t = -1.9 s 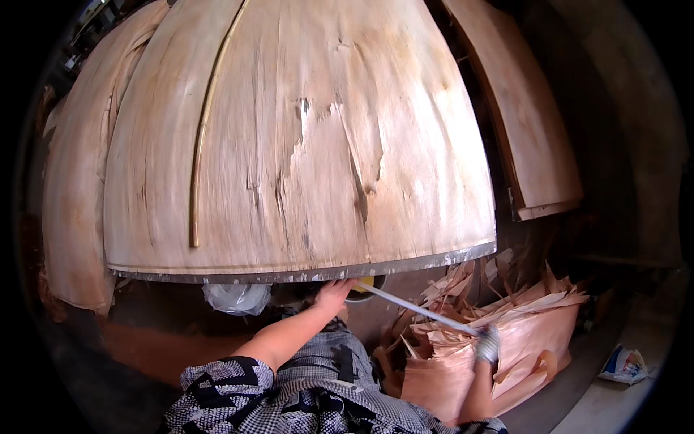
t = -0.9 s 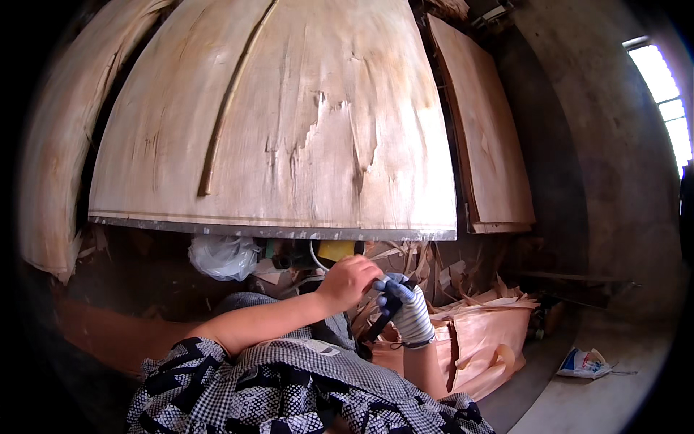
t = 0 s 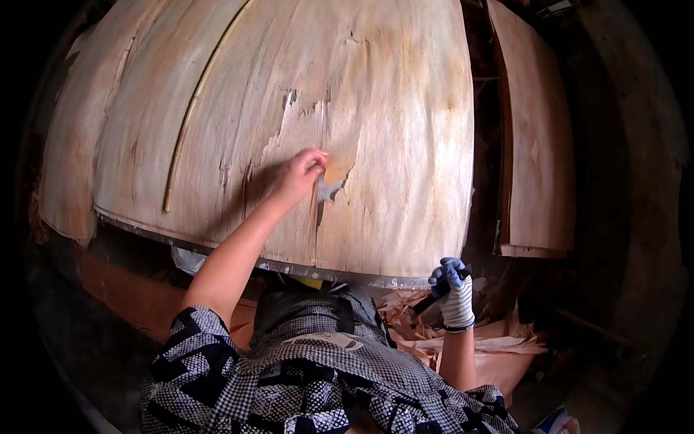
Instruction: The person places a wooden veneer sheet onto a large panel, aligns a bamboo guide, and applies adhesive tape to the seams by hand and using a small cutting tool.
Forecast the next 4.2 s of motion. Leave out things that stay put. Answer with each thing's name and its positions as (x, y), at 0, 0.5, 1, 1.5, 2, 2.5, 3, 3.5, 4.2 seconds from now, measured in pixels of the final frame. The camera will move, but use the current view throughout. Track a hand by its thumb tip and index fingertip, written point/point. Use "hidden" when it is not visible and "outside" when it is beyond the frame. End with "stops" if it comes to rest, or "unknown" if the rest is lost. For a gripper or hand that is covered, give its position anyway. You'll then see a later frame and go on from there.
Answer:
white adhesive tape strip: (393, 259) (402, 232) (377, 242) (369, 207) (358, 203) (376, 254) (428, 210) (544, 98) (386, 49)
small black cutting knife: (429, 301) (417, 273) (403, 281) (393, 243) (383, 207) (433, 177) (480, 149) (520, 125) (412, 74)
left hand: (318, 172)/(322, 167) (311, 208)/(321, 185) (314, 225)/(313, 197) (314, 205)/(315, 179) (309, 205)/(312, 178) (340, 214)/(349, 192) (366, 178)/(360, 168) (345, 80)/(342, 59) (348, 62)/(349, 47)
right hand: (447, 266)/(446, 259) (406, 234)/(404, 233) (381, 244)/(380, 243) (374, 211)/(374, 214) (368, 209)/(369, 214) (382, 191)/(386, 191) (465, 166)/(461, 167) (515, 118)/(513, 118) (395, 54)/(390, 54)

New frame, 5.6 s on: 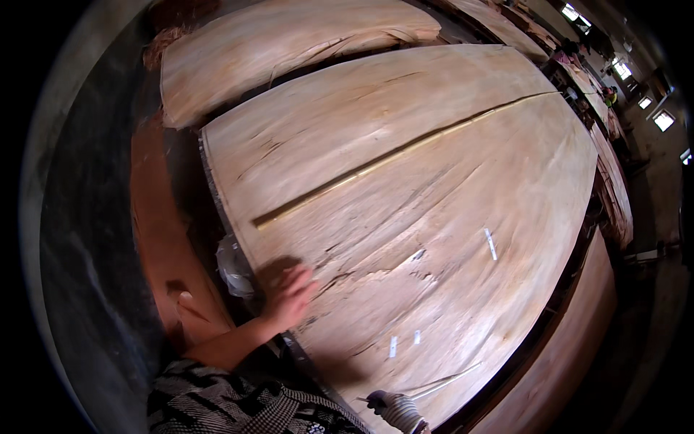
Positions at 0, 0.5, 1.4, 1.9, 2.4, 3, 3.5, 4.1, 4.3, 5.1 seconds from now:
white adhesive tape strip: (439, 384) (315, 368) (256, 228) (278, 152) (284, 162) (257, 228) (191, 181) (207, 103) (236, 85) (363, 30)
small black cutting knife: (374, 403) (256, 332) (257, 245) hidden hidden hidden hidden hidden hidden (356, 33)
left hand: (306, 299)/(316, 283) (193, 251)/(195, 231) (271, 160)/(279, 137) (266, 143)/(271, 123) (270, 155)/(282, 139) (259, 150)/(269, 138) (222, 152)/(226, 148) (201, 102)/(207, 100) (225, 85)/(232, 85) (299, 50)/(297, 53)
right hand: (375, 405)/(370, 397) (256, 329)/(258, 321) (258, 238)/(262, 236) (279, 158)/(281, 163) (290, 179)/(299, 185) (275, 187)/(276, 185) (193, 188)/(195, 187) (205, 106)/(209, 106) (234, 87)/(238, 88) (361, 31)/(361, 32)

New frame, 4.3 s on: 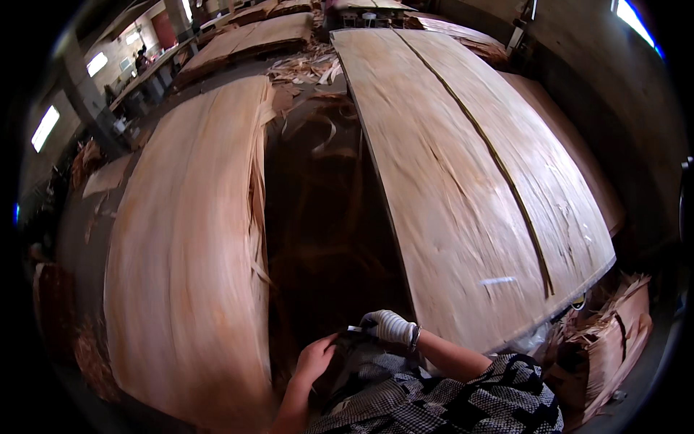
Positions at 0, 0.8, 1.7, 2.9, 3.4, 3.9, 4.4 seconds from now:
white adhesive tape strip: (355, 329) (310, 137) (334, 71) (338, 59) (346, 57) (335, 62) (342, 57)
small black cutting knife: hidden (316, 146) (336, 74) (331, 58) (338, 58) hidden hidden
left hand: (333, 346)/(334, 335) (239, 228)/(239, 233) (291, 86)/(293, 86) (330, 61)/(341, 58) (333, 59)/(342, 57) (339, 56)/(347, 54) (335, 51)/(342, 48)
right hand: (366, 330)/(361, 327) (315, 140)/(314, 140) (337, 72)/(336, 73) (335, 58)/(336, 59) (344, 57)/(344, 58) (345, 60)/(345, 62) (340, 57)/(339, 59)

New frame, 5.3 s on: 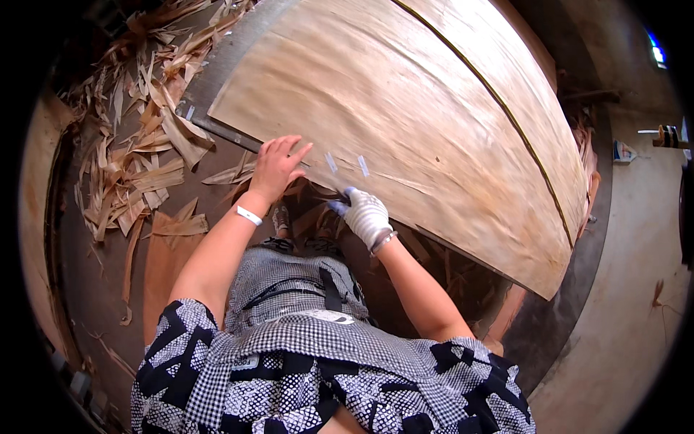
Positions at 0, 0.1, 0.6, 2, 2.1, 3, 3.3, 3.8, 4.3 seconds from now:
small black cutting knife: (339, 196) (332, 179) (358, 198) (484, 321) (485, 323) (531, 345) (541, 329) (551, 305) (546, 317)
left hand: (301, 173)/(309, 145) (301, 173)/(314, 145) (288, 171)/(304, 145) (447, 323)/(447, 320) (450, 325)/(449, 323) (526, 288)/(534, 282) (531, 280)/(538, 270) (541, 271)/(547, 260) (537, 296)/(543, 290)
right hand: (342, 200)/(348, 193) (335, 188)/(339, 177) (375, 206)/(374, 204) (482, 319)/(487, 314) (483, 320)/(487, 316) (536, 338)/(536, 338) (545, 321)/(544, 320) (552, 300)/(551, 299) (547, 315)/(545, 313)

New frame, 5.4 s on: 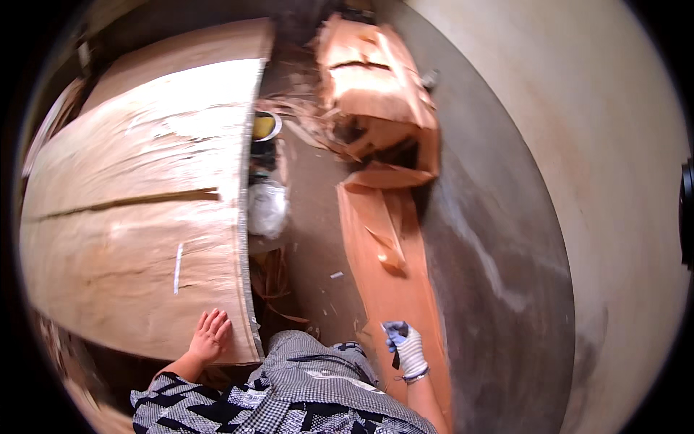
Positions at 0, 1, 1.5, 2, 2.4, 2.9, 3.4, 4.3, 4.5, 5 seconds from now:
small black cutting knife: (396, 359) (285, 167) (267, 170) (308, 148) (340, 132) (377, 117) (352, 122) (301, 136) (275, 112) (277, 145)
torn reddish veneer sheet: (377, 81) (377, 81) (377, 81) (377, 81) (380, 83) (383, 65) (315, 46) (198, 170) (187, 161) (198, 158)
left hand: (228, 341)/(229, 321) (265, 319)/(237, 299) (263, 324)/(237, 302) (281, 202)/(273, 191) (320, 158)/(317, 156) (366, 99)/(359, 97) (316, 87)/(309, 72) (212, 179)/(203, 185) (207, 169)/(191, 182) (190, 185)/(186, 190)
right hand: (388, 330)/(387, 327) (278, 168)/(278, 168) (258, 171)/(264, 172) (368, 121)/(367, 119) (415, 120)/(414, 120) (374, 115)/(369, 113) (323, 35)/(315, 32) (275, 126)/(280, 127) (267, 123)/(266, 121) (267, 149)/(259, 150)

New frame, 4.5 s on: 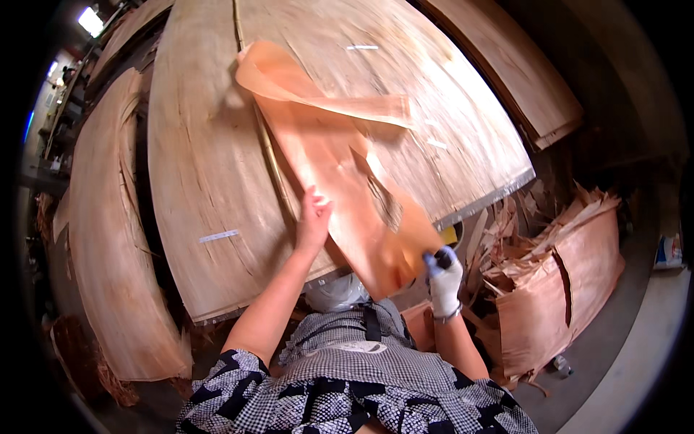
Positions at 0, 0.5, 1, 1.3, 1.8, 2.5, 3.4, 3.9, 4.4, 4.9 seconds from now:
small black cutting knife: (442, 260) (377, 308) (377, 285) (441, 262) (460, 222) (454, 193) (456, 193) (455, 195) (491, 184) (361, 126)
torn reddish veneer sheet: (331, 168) (324, 201) (292, 189) (332, 179) (369, 155) (365, 142) (359, 149) (355, 149) (354, 151) (352, 135)
left hand: (332, 205)/(312, 187) (290, 209)/(290, 199) (234, 222)/(244, 220) (277, 198)/(271, 188) (319, 152)/(301, 140) (389, 213)/(391, 182) (291, 104)/(287, 109) (283, 117)/(274, 105) (309, 102)/(307, 82) (330, 72)/(333, 60)
right hand: (423, 257)/(426, 253) (368, 297)/(366, 284) (375, 280)/(376, 269) (430, 263)/(431, 257) (449, 222)/(452, 220) (449, 201)/(452, 197) (446, 204)/(453, 197) (446, 204)/(454, 199) (481, 186)/(486, 181) (361, 132)/(367, 130)

